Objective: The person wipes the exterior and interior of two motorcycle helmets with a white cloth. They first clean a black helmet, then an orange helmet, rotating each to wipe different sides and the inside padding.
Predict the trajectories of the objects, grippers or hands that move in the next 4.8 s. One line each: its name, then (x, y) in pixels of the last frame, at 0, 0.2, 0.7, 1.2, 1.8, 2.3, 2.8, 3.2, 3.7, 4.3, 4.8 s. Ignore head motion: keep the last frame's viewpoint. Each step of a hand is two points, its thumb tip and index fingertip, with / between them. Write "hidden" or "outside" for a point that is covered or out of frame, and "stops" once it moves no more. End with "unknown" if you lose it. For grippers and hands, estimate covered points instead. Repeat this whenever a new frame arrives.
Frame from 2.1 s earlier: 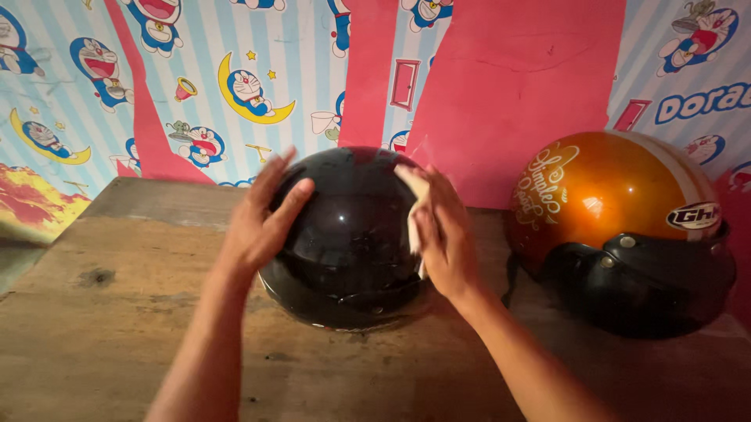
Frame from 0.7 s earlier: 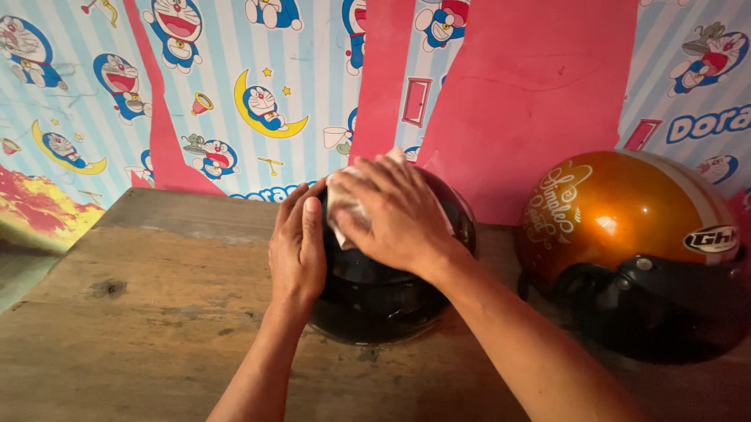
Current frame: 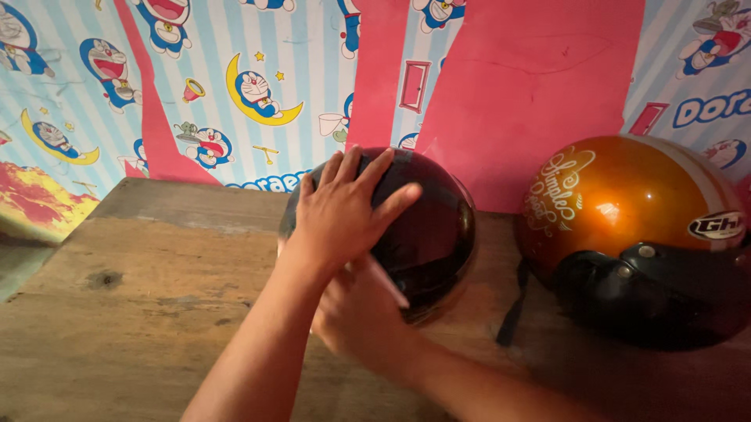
white cloth: (381, 281) (368, 318) (423, 253) (424, 242) (423, 235) (450, 233) (416, 308) (377, 358) (408, 345) (469, 218) (439, 237)
left hand: (419, 192)/(388, 144) (410, 197)/(387, 152) (407, 192)/(389, 148) (407, 193)/(387, 150) (405, 193)/(387, 151) (404, 191)/(386, 151) (404, 192)/(384, 150) (403, 190)/(383, 151) (403, 191)/(383, 150) (400, 190)/(382, 149) (412, 203)/(387, 154)
right hand: (314, 317)/(300, 277) (347, 354)/(318, 325) (396, 278)/(412, 230) (396, 272)/(440, 200) (400, 266)/(442, 188) (441, 253)/(467, 190) (407, 330)/(386, 327) (391, 361)/(378, 352) (430, 349)/(407, 352) (482, 213)/(466, 192) (477, 225)/(447, 215)

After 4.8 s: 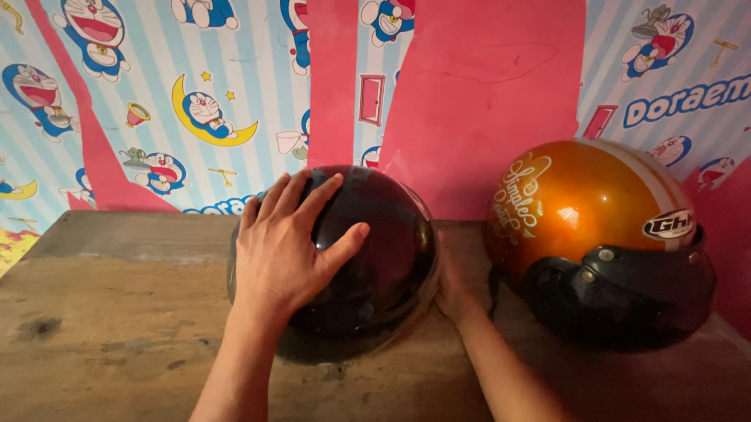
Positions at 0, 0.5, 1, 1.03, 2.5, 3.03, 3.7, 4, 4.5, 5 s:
black motorcycle helmet: (333, 261) (320, 253) (248, 221) (247, 220) (200, 212) stops
orange helmet with white stripes: (598, 243) (598, 243) (598, 243) (598, 243) (628, 234) (604, 237) (443, 246) (409, 254) (428, 244) (418, 246)
white cloth: (404, 250) (381, 268) (362, 283) (362, 283) (702, 207) (667, 226) (533, 227) (500, 243) (497, 259) (516, 238)
left hand: (363, 225)/(333, 175) (415, 305)/(429, 263) (331, 269)/(344, 236) (329, 268)/(342, 235) (589, 296)/(533, 254) (561, 269)/(496, 209) (355, 249)/(342, 209) (312, 250)/(309, 207) (403, 263)/(335, 201) (371, 308)/(337, 209)
right hand: (440, 234)/(411, 226) (432, 250)/(418, 240) (365, 257)/(360, 246) (364, 258)/(359, 248) (704, 219)/(708, 205) (673, 228)/(669, 214) (527, 234)/(530, 214) (484, 262)/(504, 235) (508, 238)/(518, 208) (530, 218)/(526, 199)

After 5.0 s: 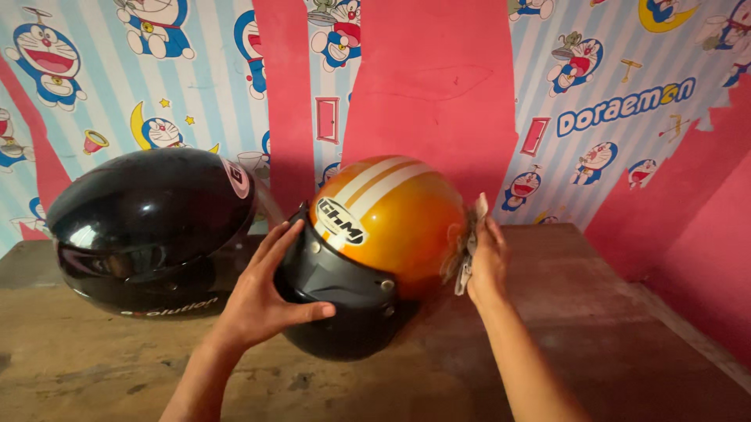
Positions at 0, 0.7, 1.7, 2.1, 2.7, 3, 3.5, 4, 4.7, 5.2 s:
orange helmet with white stripes: (370, 252) (363, 262) (357, 262) (355, 259) (366, 259) (365, 257) (359, 255) stops
white cloth: (471, 244) (461, 247) (367, 207) (357, 208) (444, 294) (426, 252) (407, 246) (400, 222) (350, 189) (364, 185)
left hand: (330, 315)/(296, 222) (340, 286)/(287, 210) (359, 292)/(291, 208) (354, 290)/(291, 209) (354, 288)/(292, 208) (357, 287)/(292, 208) stops
right hand: (481, 224)/(478, 207) (469, 221)/(464, 216) (369, 208)/(355, 187) (346, 237)/(335, 210) (413, 263)/(421, 229) (436, 260)/(448, 222) (412, 271)/(430, 233) (402, 232)/(404, 196) (334, 201)/(330, 185) (348, 203)/(343, 173)

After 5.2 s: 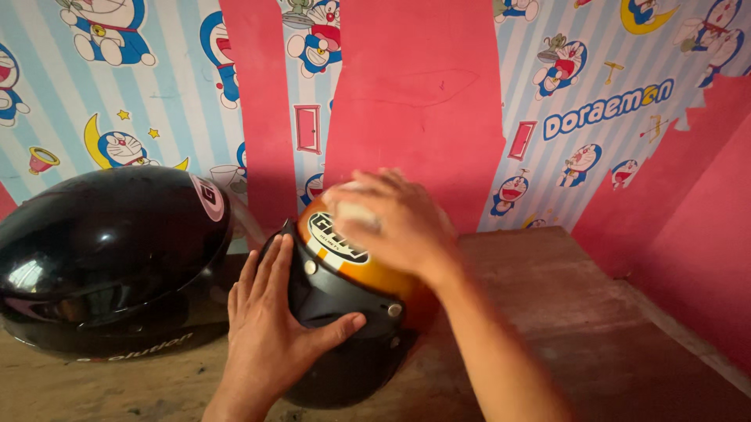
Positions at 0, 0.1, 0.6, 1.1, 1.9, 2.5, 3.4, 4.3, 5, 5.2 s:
white cloth: (358, 205) (384, 178) (458, 271) (368, 225) (350, 220) (334, 215) (451, 263) (454, 253) (358, 252) (386, 299)
left hand: (360, 323)/(278, 237) (360, 323)/(279, 237) (358, 321)/(279, 235) (362, 325)/(281, 237) (363, 326)/(283, 237) (361, 325)/(278, 238) (357, 320)/(277, 238) (343, 312)/(286, 245) (289, 291)/(260, 249) (283, 281)/(267, 255)
right hand: (341, 226)/(334, 193) (378, 191)/(366, 175) (458, 226)/(442, 224) (359, 248)/(352, 207) (336, 244)/(328, 204) (306, 234)/(304, 207) (453, 226)/(429, 217) (460, 240)/(437, 216) (290, 292)/(287, 255) (346, 350)/(325, 307)

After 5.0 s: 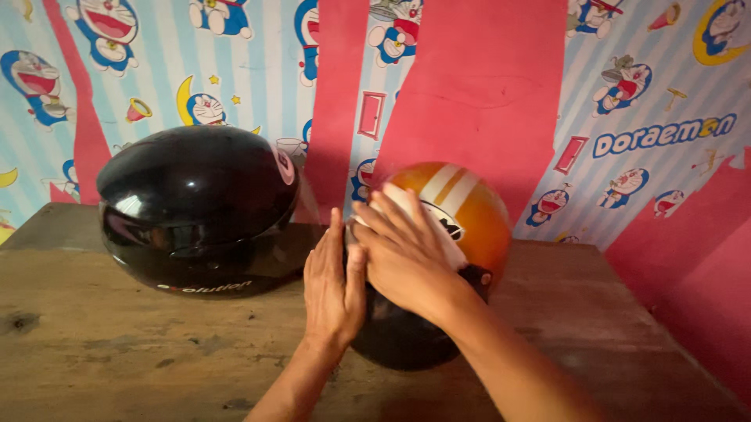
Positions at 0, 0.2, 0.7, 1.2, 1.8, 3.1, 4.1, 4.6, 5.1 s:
orange helmet with white stripes: (425, 263) (420, 262) (423, 258) (427, 258) (447, 247) (438, 251) stops
white cloth: (420, 226) (447, 269) (433, 281) (441, 283) (486, 283) (534, 264) (493, 239) (455, 229) (442, 235)
left hand: (358, 250)/(333, 211) (350, 242)/(334, 218) (348, 248)/(338, 224) (349, 245)/(351, 242) (399, 281)/(364, 259) (548, 413)/(459, 323) (395, 221)/(375, 183) (382, 220)/(376, 187) (365, 220)/(372, 193)
right hand: (356, 252)/(354, 220) (404, 308)/(391, 268) (370, 329)/(359, 287) (405, 324)/(394, 295) (469, 316)/(466, 281) (526, 283)/(531, 249) (426, 255)/(427, 216) (423, 243)/(412, 211) (409, 265)/(405, 223)

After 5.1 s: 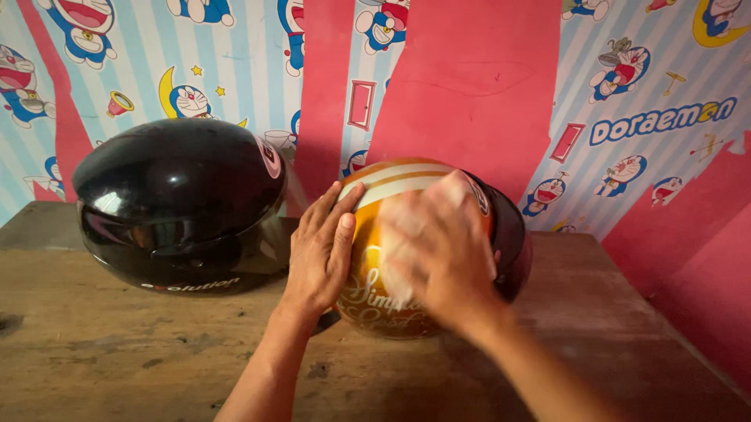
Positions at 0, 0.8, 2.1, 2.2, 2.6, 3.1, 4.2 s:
orange helmet with white stripes: (426, 247) (419, 246) (415, 250) (420, 251) (413, 250) (410, 251) (403, 253)
white cloth: (428, 229) (417, 292) (402, 176) (402, 189) (390, 317) (440, 212) (407, 214)
left hand: (348, 215)/(357, 187) (364, 236)/(344, 189) (392, 270)/(347, 204) (364, 246)/(337, 198) (375, 203)/(362, 168) (383, 215)/(363, 181) (318, 191)/(333, 179)
right hand: (396, 260)/(391, 217) (372, 324)/(357, 310) (386, 181)/(389, 152) (370, 199)/(374, 163) (345, 342)/(327, 314) (429, 196)/(425, 163) (348, 259)/(340, 204)

